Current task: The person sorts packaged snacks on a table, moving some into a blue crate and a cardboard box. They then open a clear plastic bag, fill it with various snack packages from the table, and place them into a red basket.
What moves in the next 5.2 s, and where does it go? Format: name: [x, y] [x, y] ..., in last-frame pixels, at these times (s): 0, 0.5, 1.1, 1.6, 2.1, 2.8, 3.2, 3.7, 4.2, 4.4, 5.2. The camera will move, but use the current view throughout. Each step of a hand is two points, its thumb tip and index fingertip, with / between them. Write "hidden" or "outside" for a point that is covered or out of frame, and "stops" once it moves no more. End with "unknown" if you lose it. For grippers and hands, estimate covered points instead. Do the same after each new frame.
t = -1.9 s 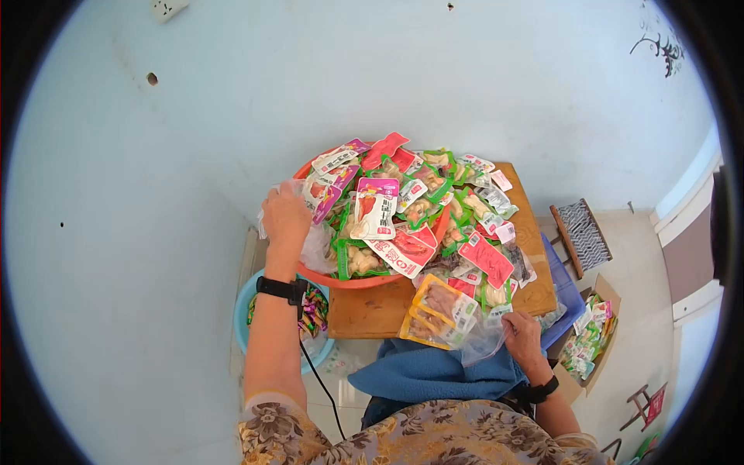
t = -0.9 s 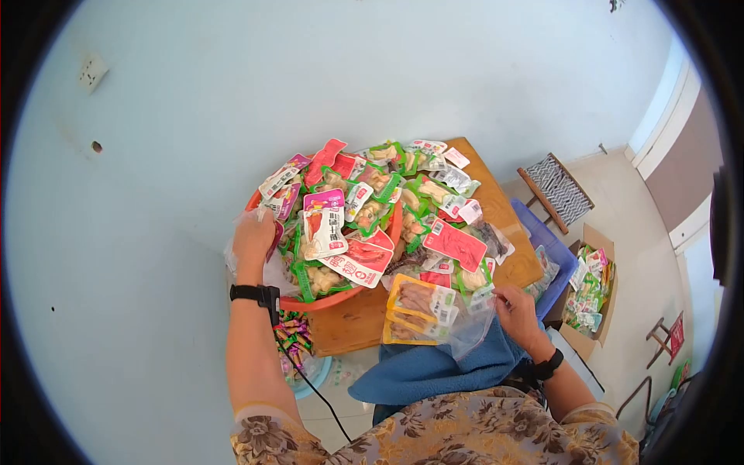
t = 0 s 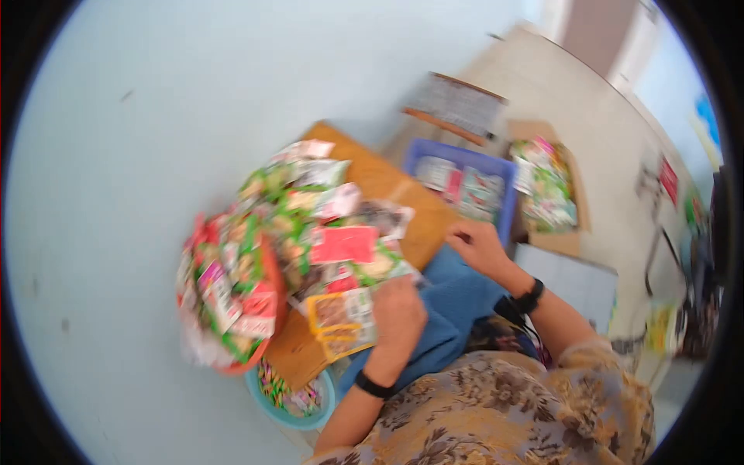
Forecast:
yellow-edged snack packet: hidden [556, 166] [556, 166] [556, 166] [556, 166] [556, 166] [556, 166] [555, 162] [555, 160] [556, 163] [501, 157]
left hand: [414, 288]/[409, 286] [471, 246]/[468, 216] [471, 225]/[468, 210] [469, 220]/[465, 209] [465, 222]/[462, 209] [469, 214]/[465, 203] [470, 213]/[464, 205] [472, 212]/[464, 206] [470, 215]/[464, 206] [471, 213]/[465, 204] [467, 218]/[461, 210]
right hand: [451, 238]/[451, 237] [535, 223]/[533, 224] [559, 240]/[557, 239] [573, 223]/[572, 222] [565, 197]/[564, 190] [554, 175]/[559, 169] [553, 172]/[559, 168] [550, 171]/[558, 167] [547, 168]/[554, 170] [552, 172]/[553, 177] [517, 161]/[513, 158]

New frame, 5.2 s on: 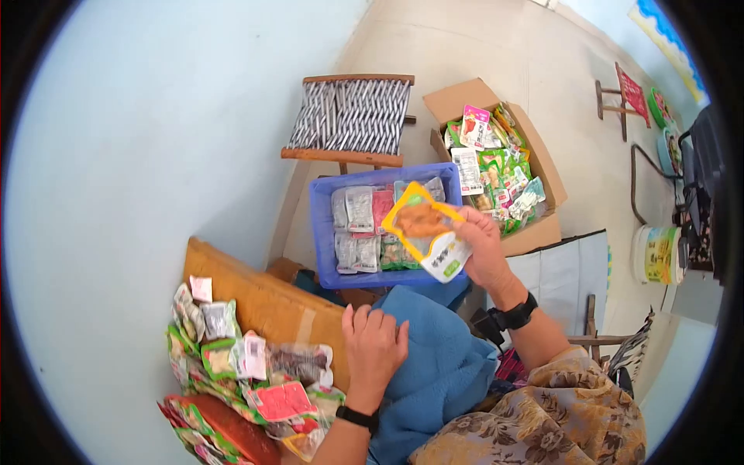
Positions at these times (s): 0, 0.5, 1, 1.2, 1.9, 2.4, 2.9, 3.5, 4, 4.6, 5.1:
clear zip bag with yellow snack packets: [307, 439] [307, 439] [307, 439] [307, 439] [326, 442] [326, 434] [330, 444] [325, 442] [327, 438] [327, 438] [327, 431]
yellow-edged snack packet: [428, 230] [443, 316] [394, 440] outside [400, 420] [393, 433] [380, 442] [380, 444] [394, 458] [398, 461] [404, 459]
left hand: [402, 326]/[390, 323] [398, 338]/[380, 323] outside outside outside outside outside outside outside outside outside
right hand: [455, 225]/[448, 222] [472, 335]/[475, 343] [402, 451]/[397, 441] outside [410, 448]/[407, 444] [394, 456]/[392, 451] outside/[369, 460] outside/[370, 462] outside outside outside

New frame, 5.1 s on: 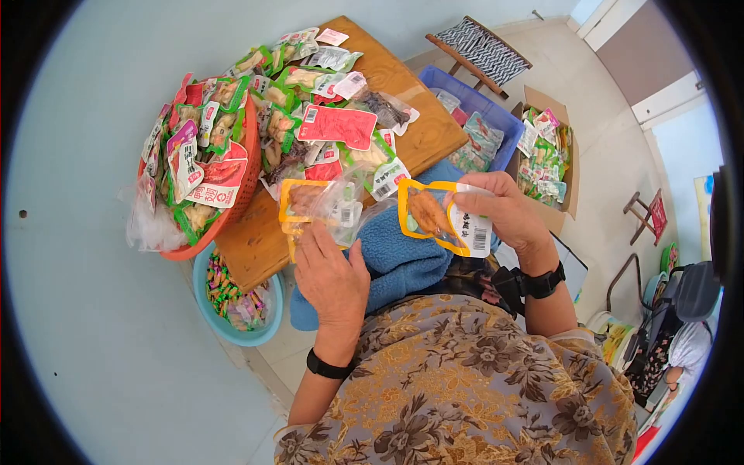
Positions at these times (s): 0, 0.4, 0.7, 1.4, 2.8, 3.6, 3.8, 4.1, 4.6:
yellow-edged snack packet: [444, 216] [449, 214] [439, 212] [399, 218] [316, 209] [322, 203] [321, 203] [314, 203] [302, 202]
left hand: [354, 244]/[318, 223] [367, 254]/[372, 246] [384, 264]/[378, 248] [367, 243]/[368, 224] [371, 255]/[371, 235] [328, 254]/[314, 237] [295, 244]/[274, 217] [293, 225]/[274, 203] [292, 226]/[275, 189]
right hand: [458, 200]/[448, 207] [462, 198]/[452, 205] [460, 200]/[449, 206] [421, 202]/[414, 198] [350, 215]/[343, 207] [346, 207]/[342, 192] [346, 206]/[348, 183] [349, 223]/[350, 189] [329, 219]/[314, 190]

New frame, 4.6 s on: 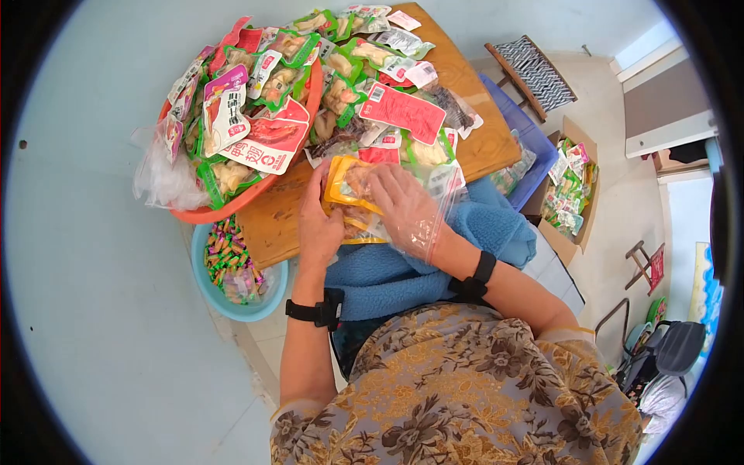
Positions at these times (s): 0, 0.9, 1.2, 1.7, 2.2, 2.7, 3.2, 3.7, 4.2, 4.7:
left hand: [336, 209]/[327, 165] [325, 206]/[332, 161] [334, 203]/[330, 156] [338, 212]/[334, 165] [341, 211]/[333, 161] [329, 209]/[326, 170] [320, 191]/[323, 187] [310, 182]/[311, 188] [324, 184]/[325, 186] [322, 182]/[319, 180]
right hand: [383, 209]/[375, 175] [372, 208]/[359, 182] [358, 206]/[360, 174] [365, 205]/[358, 172] [357, 206]/[355, 173] [359, 210]/[362, 174] [358, 219]/[364, 184] [361, 216]/[350, 187] [357, 221]/[341, 192] [430, 191]/[424, 163]

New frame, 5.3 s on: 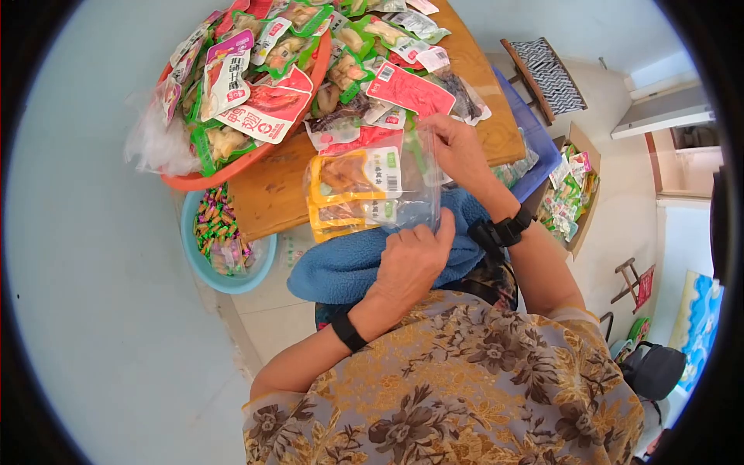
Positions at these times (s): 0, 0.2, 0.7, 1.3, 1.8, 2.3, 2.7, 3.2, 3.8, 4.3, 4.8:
clear zip bag with yellow snack packets: [372, 186] [367, 185] [346, 212] [349, 266] [351, 280] [351, 276] [381, 265] [381, 269] [389, 266] [414, 274] [405, 246]
yellow-edged snack packet: [358, 174] [354, 175] [335, 204] hidden hidden hidden hidden [388, 257] [401, 257] hidden hidden
left hand: [439, 247]/[443, 219] [412, 243]/[409, 233] [339, 289]/[334, 277] [287, 310]/[277, 302] [275, 325]/[247, 303] [328, 311]/[293, 273] [361, 291]/[350, 283] [362, 312]/[345, 304] [387, 334]/[361, 307] [408, 314]/[401, 308] [375, 213]/[368, 213]
right hand: [423, 133]/[417, 125] [428, 130]/[416, 125] [435, 175]/[414, 161] [438, 231]/[442, 230] [456, 244]/[449, 246] [433, 250]/[429, 251] [442, 258]/[442, 254] [434, 283]/[442, 275] [422, 300]/[428, 293] [448, 296]/[439, 277] [422, 290]/[409, 271]

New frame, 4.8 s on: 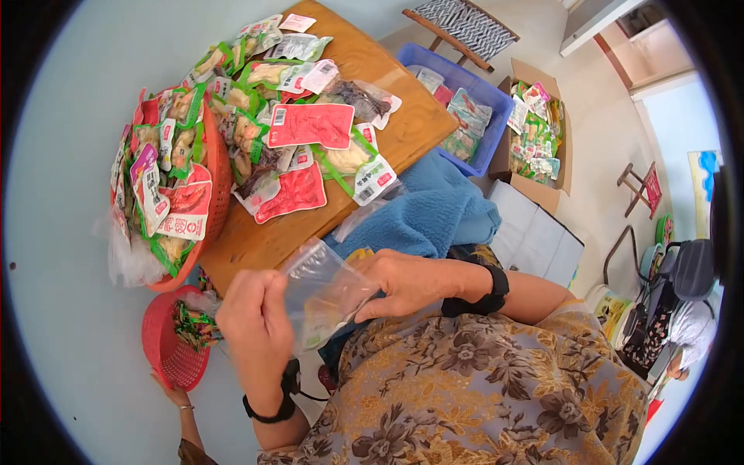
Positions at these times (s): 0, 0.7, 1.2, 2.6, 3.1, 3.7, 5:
clear zip bag with yellow snack packets: [324, 293] [337, 304] [340, 263] [447, 123] [439, 138] [440, 131] hidden
yellow-edged snack packet: hidden hidden [359, 244] [459, 127] [449, 144] hidden hidden
left hand: [280, 279]/[274, 281] [331, 264]/[334, 274] [346, 261]/[358, 251] [434, 146]/[413, 106] [437, 144]/[413, 107] [436, 138]/[415, 103] [154, 241]/[122, 235]
right hand: [364, 322]/[344, 309] [368, 285]/[335, 272] [369, 263]/[375, 248] [457, 118]/[455, 120] [449, 140]/[455, 140] [436, 135]/[426, 125] [373, 159]/[363, 155]

